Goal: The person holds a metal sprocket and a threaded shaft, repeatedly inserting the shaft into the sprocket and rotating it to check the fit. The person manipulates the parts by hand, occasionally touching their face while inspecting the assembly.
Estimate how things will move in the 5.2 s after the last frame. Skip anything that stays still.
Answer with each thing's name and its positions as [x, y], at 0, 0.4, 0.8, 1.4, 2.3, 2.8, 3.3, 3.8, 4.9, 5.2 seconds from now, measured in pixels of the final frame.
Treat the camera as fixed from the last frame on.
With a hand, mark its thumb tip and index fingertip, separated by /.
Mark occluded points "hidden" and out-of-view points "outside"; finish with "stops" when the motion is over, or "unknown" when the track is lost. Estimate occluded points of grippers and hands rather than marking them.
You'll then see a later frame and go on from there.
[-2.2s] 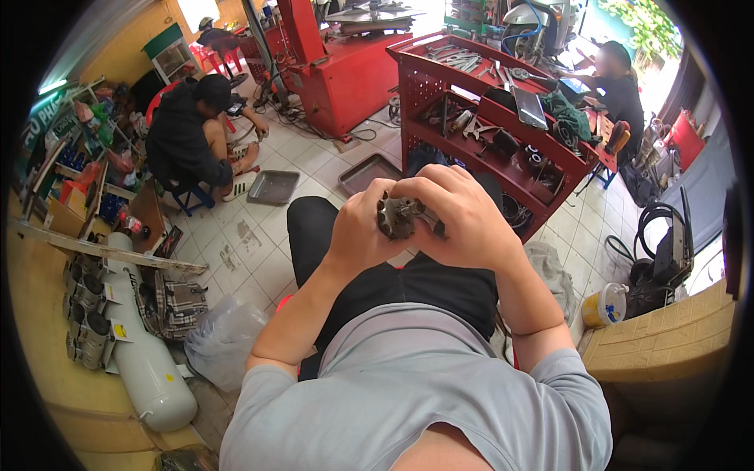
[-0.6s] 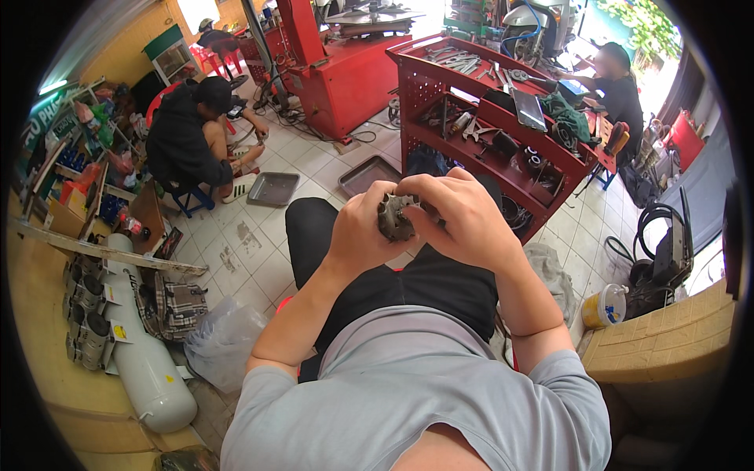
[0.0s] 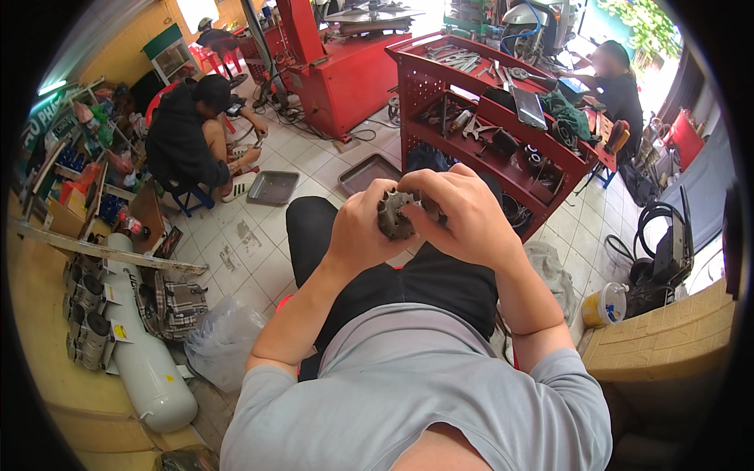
metal sprocket with hub: [395, 215] [396, 216] [396, 216] [397, 216] [397, 216] [395, 214] [400, 218] [422, 240] [413, 233] [410, 236]
right hand: [419, 218]/[406, 193] [420, 225]/[407, 196] [415, 219]/[405, 194] [422, 220]/[410, 191] [419, 215]/[410, 195] [405, 214]/[443, 211] [416, 212]/[434, 206] [425, 208]/[442, 206] [419, 213]/[432, 208] [414, 218]/[429, 216]

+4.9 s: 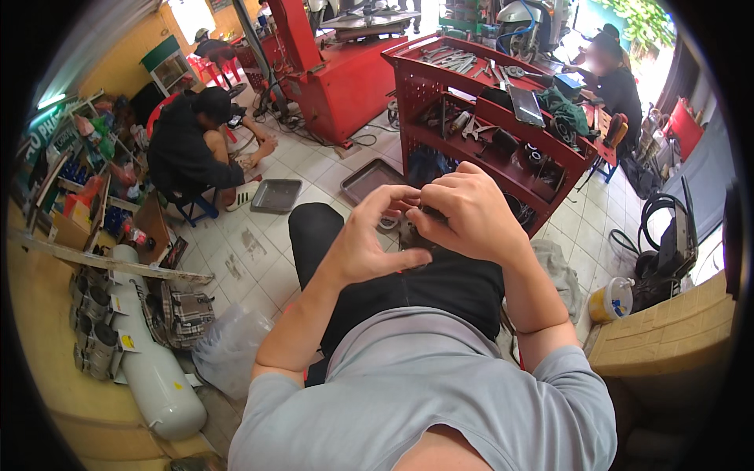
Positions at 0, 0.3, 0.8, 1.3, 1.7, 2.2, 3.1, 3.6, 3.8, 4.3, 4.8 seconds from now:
left hand: [427, 258]/[417, 193] [425, 261]/[418, 200] [404, 224]/[396, 191] [427, 259]/[419, 200] [419, 248]/[414, 201] [401, 219]/[393, 193] [416, 252]/[411, 200] [383, 196]/[381, 193] [388, 206]/[389, 196] [430, 259]/[418, 192] [398, 218]/[383, 170]
right hand: [417, 217]/[430, 212] [412, 222]/[427, 219] [412, 221]/[430, 217] [412, 219]/[425, 216] [412, 217]/[430, 216] [414, 215]/[435, 212] [413, 216]/[436, 215] [415, 217]/[443, 216] [415, 214]/[441, 213] [412, 213]/[433, 209] [418, 202]/[447, 201]

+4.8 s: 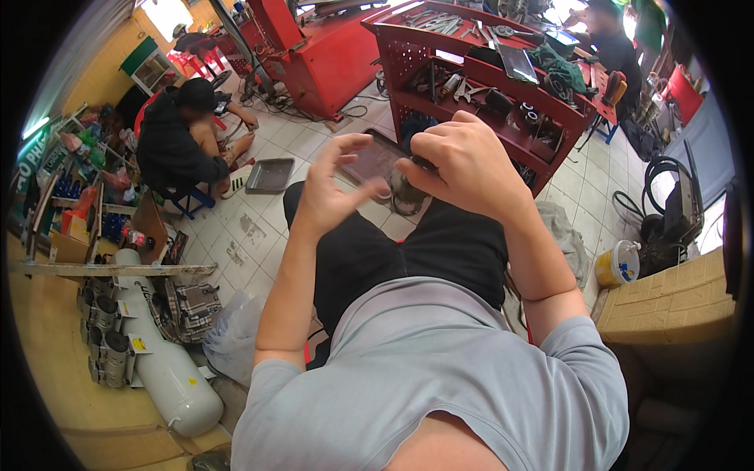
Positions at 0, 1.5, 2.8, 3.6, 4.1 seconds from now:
metal sprocket with hub: [408, 194] [381, 190] stops
threaded metal shaft: [422, 165] [383, 160] [387, 158] [389, 164] [393, 162]
left hand: [387, 186]/[367, 137] [418, 203]/[390, 156] [425, 197]/[398, 164] [426, 204]/[399, 163] [426, 203]/[399, 163]
right hand: [405, 167]/[436, 164] [372, 172]/[375, 150] [385, 160]/[383, 138] [387, 171]/[392, 148] [394, 173]/[394, 148]

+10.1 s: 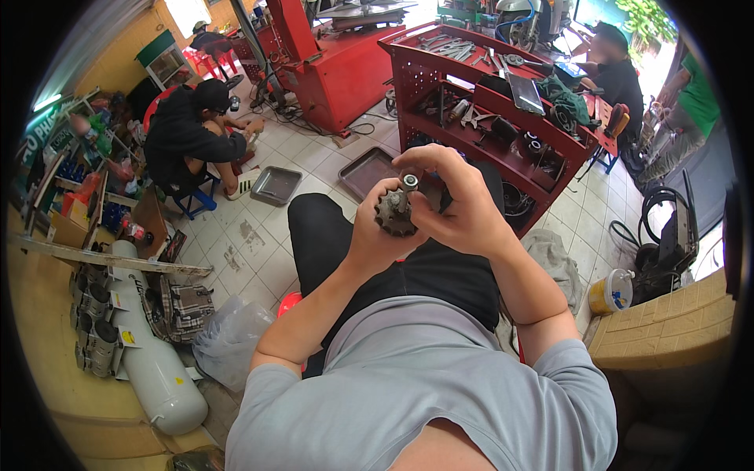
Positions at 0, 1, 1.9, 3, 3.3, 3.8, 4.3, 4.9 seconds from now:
threaded metal shaft: [408, 186] [401, 193] [403, 188] [426, 198] [426, 198] [426, 202] [425, 202] [400, 179]
right hand: [419, 198]/[401, 162] [410, 195]/[392, 177] [413, 202]/[391, 181] [408, 201]/[393, 182] [409, 198]/[393, 181] [407, 201]/[392, 184] [410, 201]/[391, 182] [400, 196]/[399, 166]

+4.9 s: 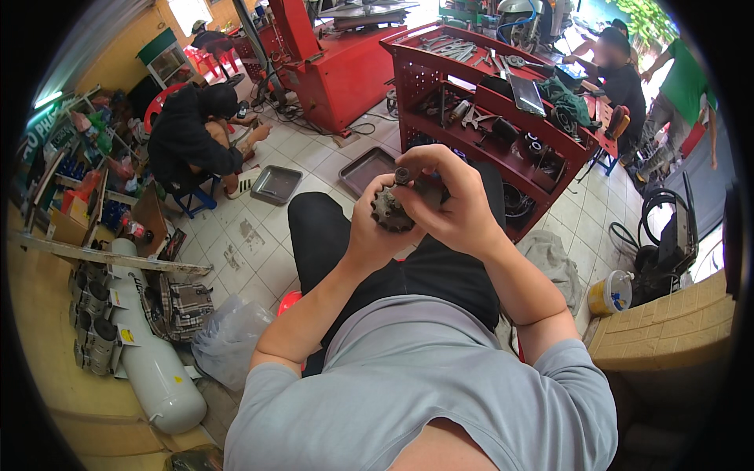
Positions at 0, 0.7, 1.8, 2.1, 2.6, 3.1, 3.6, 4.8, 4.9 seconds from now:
metal sprocket with hub: [391, 208] [395, 210] [397, 210] [398, 210] [397, 210] [396, 210] [401, 213] [414, 226] [414, 226]
threaded metal shaft: [402, 178] [413, 179] [405, 178] [409, 177] [409, 182] [412, 179] [425, 184] [430, 193] [430, 193]
left hand: [426, 223]/[407, 182] [429, 228]/[412, 187] [434, 226]/[413, 184] [434, 226]/[412, 184] [433, 226]/[413, 184] [431, 228]/[412, 187] [432, 229]/[414, 188] [445, 246]/[426, 201] [445, 246]/[426, 199]
right hand: [402, 195]/[401, 164] [408, 194]/[407, 161] [412, 189]/[409, 152] [418, 185]/[410, 153] [413, 190]/[410, 153] [416, 191]/[409, 157] [426, 200]/[411, 180] [410, 183]/[424, 183] [409, 183]/[423, 181]

